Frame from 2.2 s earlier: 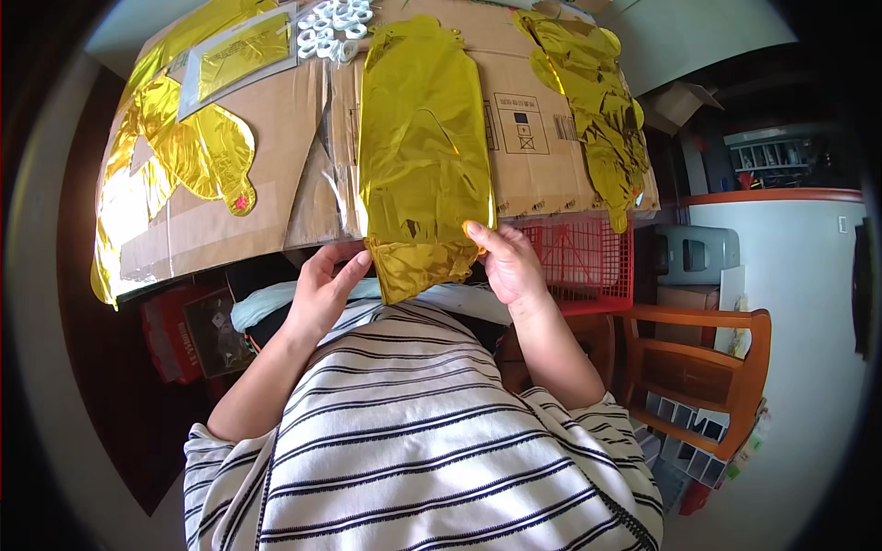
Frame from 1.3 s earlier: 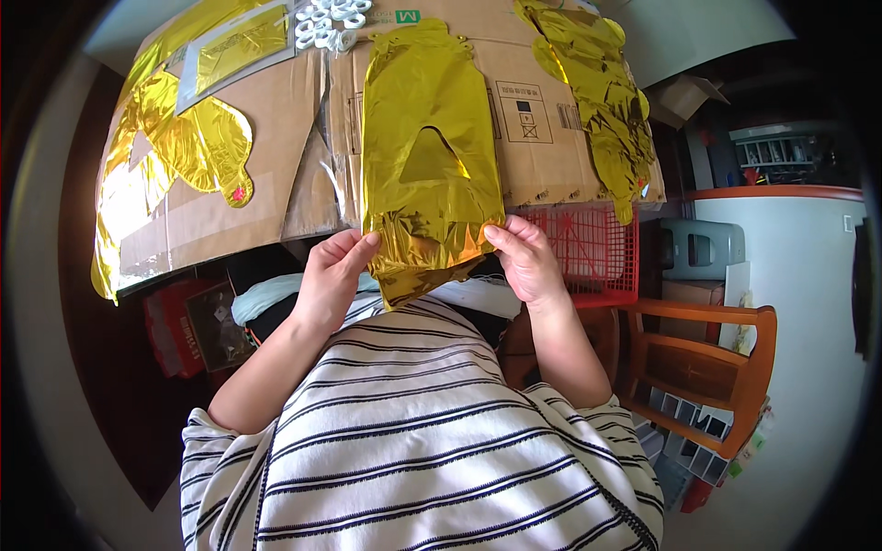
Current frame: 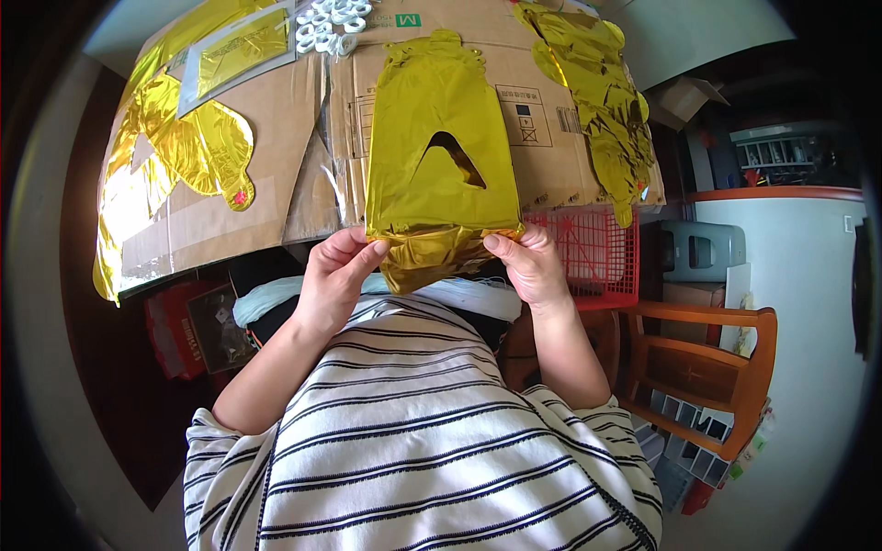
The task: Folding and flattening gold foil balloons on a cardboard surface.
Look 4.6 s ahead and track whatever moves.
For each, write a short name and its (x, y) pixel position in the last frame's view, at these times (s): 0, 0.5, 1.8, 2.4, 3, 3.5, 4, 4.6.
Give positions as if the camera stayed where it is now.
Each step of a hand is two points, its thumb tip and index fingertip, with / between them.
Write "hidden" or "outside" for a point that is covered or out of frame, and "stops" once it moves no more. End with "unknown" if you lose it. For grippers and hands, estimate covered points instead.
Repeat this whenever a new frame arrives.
left hand: (379, 244)/(388, 237) (380, 241)/(387, 231) (384, 250)/(382, 205) (379, 239)/(382, 214) (378, 241)/(379, 223) (374, 244)/(373, 208) (374, 236)/(377, 213) (377, 229)/(382, 209)
right hand: (489, 240)/(483, 227) (500, 225)/(503, 184) (490, 230)/(489, 204) (491, 230)/(486, 212) (480, 237)/(484, 209) (488, 228)/(493, 210) (490, 225)/(493, 212) (486, 221)/(489, 199)

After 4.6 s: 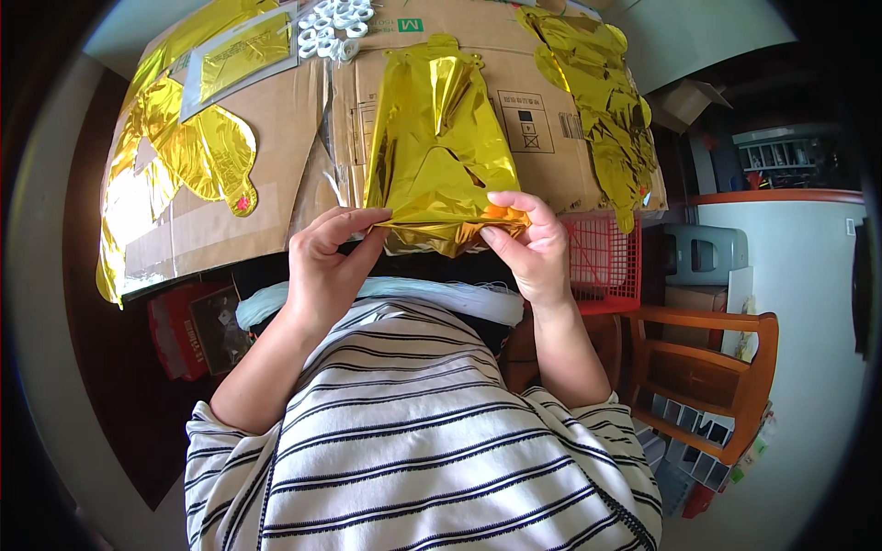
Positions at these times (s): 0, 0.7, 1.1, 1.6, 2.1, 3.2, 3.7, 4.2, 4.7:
gold foil letter A balloon: (441, 145) (463, 44) (433, 113) (434, 113) (446, 111) (440, 127) (435, 129) (428, 129) (422, 131)
left hand: (378, 235)/(384, 216) (366, 138)/(388, 99) (371, 212)/(348, 128) (372, 177)/(346, 137) (376, 163)/(358, 122) (375, 198)/(355, 156) (367, 205)/(346, 162) (360, 214)/(339, 161) (360, 220)/(333, 157)
right hand: (487, 228)/(490, 206) (524, 146)/(512, 130) (500, 211)/(505, 147) (523, 170)/(512, 168) (501, 173)/(482, 172) (512, 189)/(508, 199) (501, 202)/(507, 213) stops

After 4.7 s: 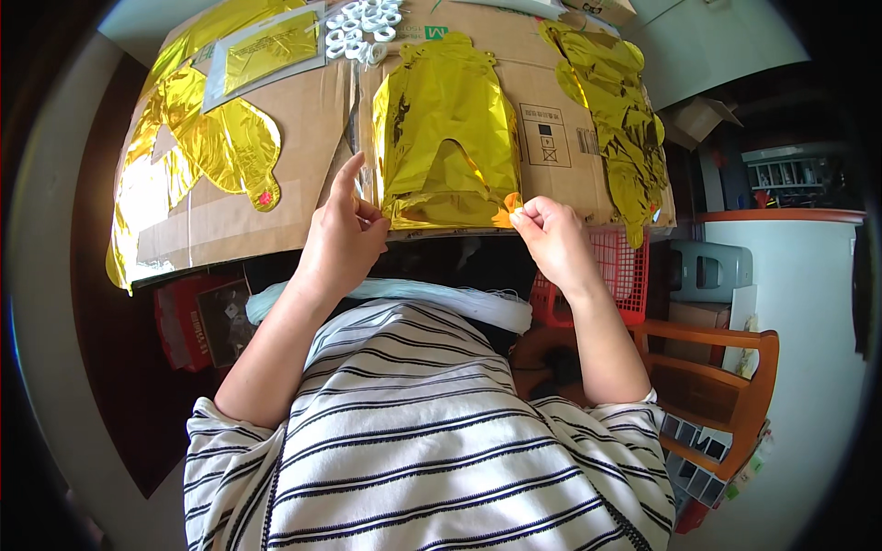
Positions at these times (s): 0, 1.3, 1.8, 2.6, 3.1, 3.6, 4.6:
left hand: (382, 223)/(358, 159) (453, 275)/(490, 209) (457, 275)/(487, 202) (419, 202)/(420, 126) (419, 204)/(415, 121) (413, 267)/(427, 214) (471, 239)/(493, 181)
right hand: (513, 215)/(524, 222) (519, 211)/(533, 214) (490, 194)/(502, 146) unknown

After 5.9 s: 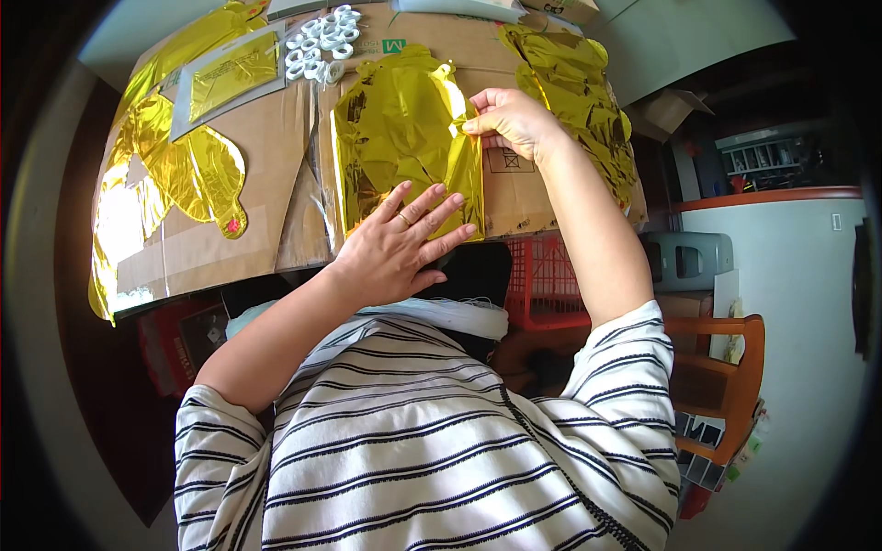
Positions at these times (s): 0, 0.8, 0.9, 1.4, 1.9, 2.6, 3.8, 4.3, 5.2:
right hand: (461, 123)/(459, 111) (455, 138)/(458, 123) (454, 142)/(455, 126) (453, 131)/(454, 120) (456, 122)/(453, 116) (467, 163)/(473, 133) (462, 118)/(481, 73) (440, 208)/(457, 144) (374, 235)/(386, 167)

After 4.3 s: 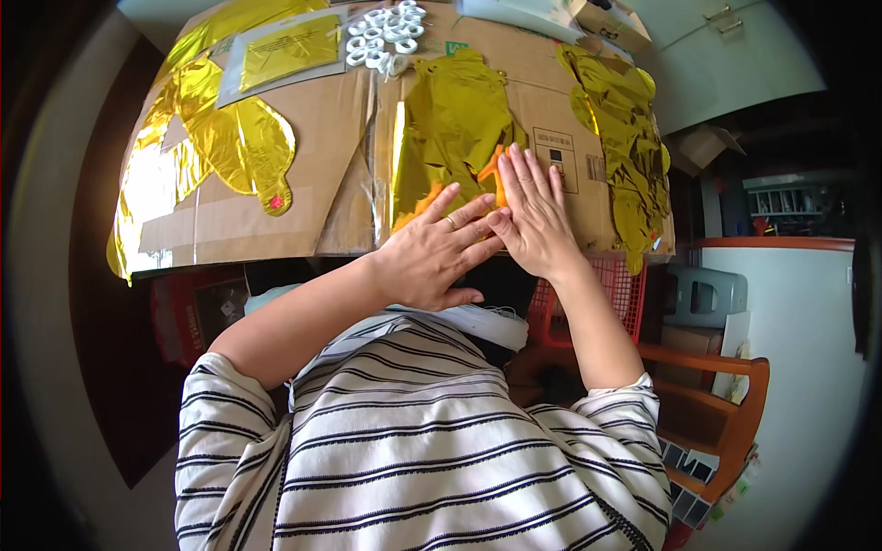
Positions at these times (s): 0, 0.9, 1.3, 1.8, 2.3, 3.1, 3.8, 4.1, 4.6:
left hand: (480, 292)/(509, 234) (382, 190)/(366, 147) (405, 150)/(378, 100) (404, 124)/(393, 93) (416, 112)/(409, 82) (406, 117)/(391, 87) (403, 120)/(399, 89) (407, 113)/(401, 82) (395, 140)/(375, 124)
right hand: (486, 215)/(508, 155) (417, 232)/(438, 167) (414, 233)/(428, 170) (414, 233)/(428, 169) (414, 235)/(420, 174) (414, 235)/(419, 175) (414, 233)/(420, 174) (414, 234)/(417, 175) (415, 233)/(411, 184)

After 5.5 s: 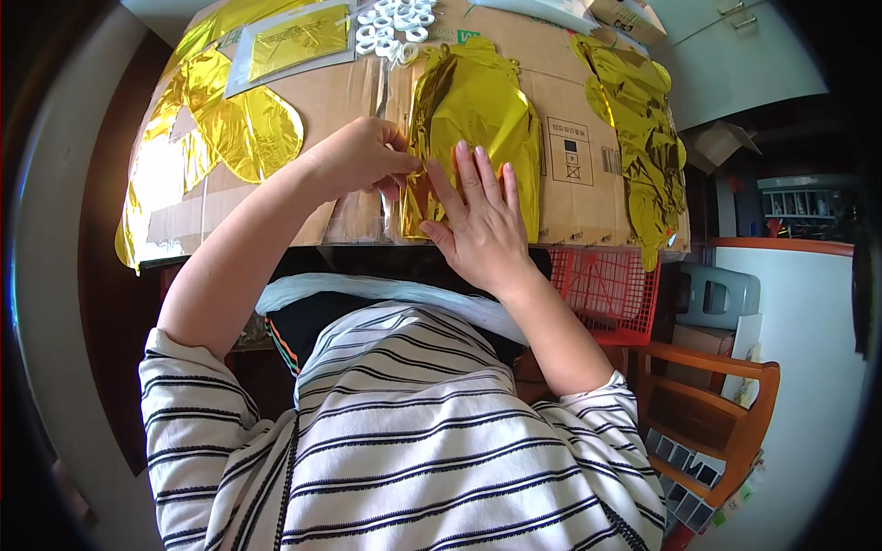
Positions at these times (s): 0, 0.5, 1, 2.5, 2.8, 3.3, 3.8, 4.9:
left hand: (420, 163)/(404, 165) (424, 178)/(410, 159) (420, 183)/(412, 182) (425, 97)/(411, 98) (421, 100)/(416, 97) (422, 95)/(421, 74) (453, 172)/(484, 140) (410, 71)/(409, 46)
right hand: (423, 222)/(432, 161) (430, 220)/(444, 157) (426, 223)/(438, 160) (426, 246)/(408, 216) (424, 247)/(408, 216) stops

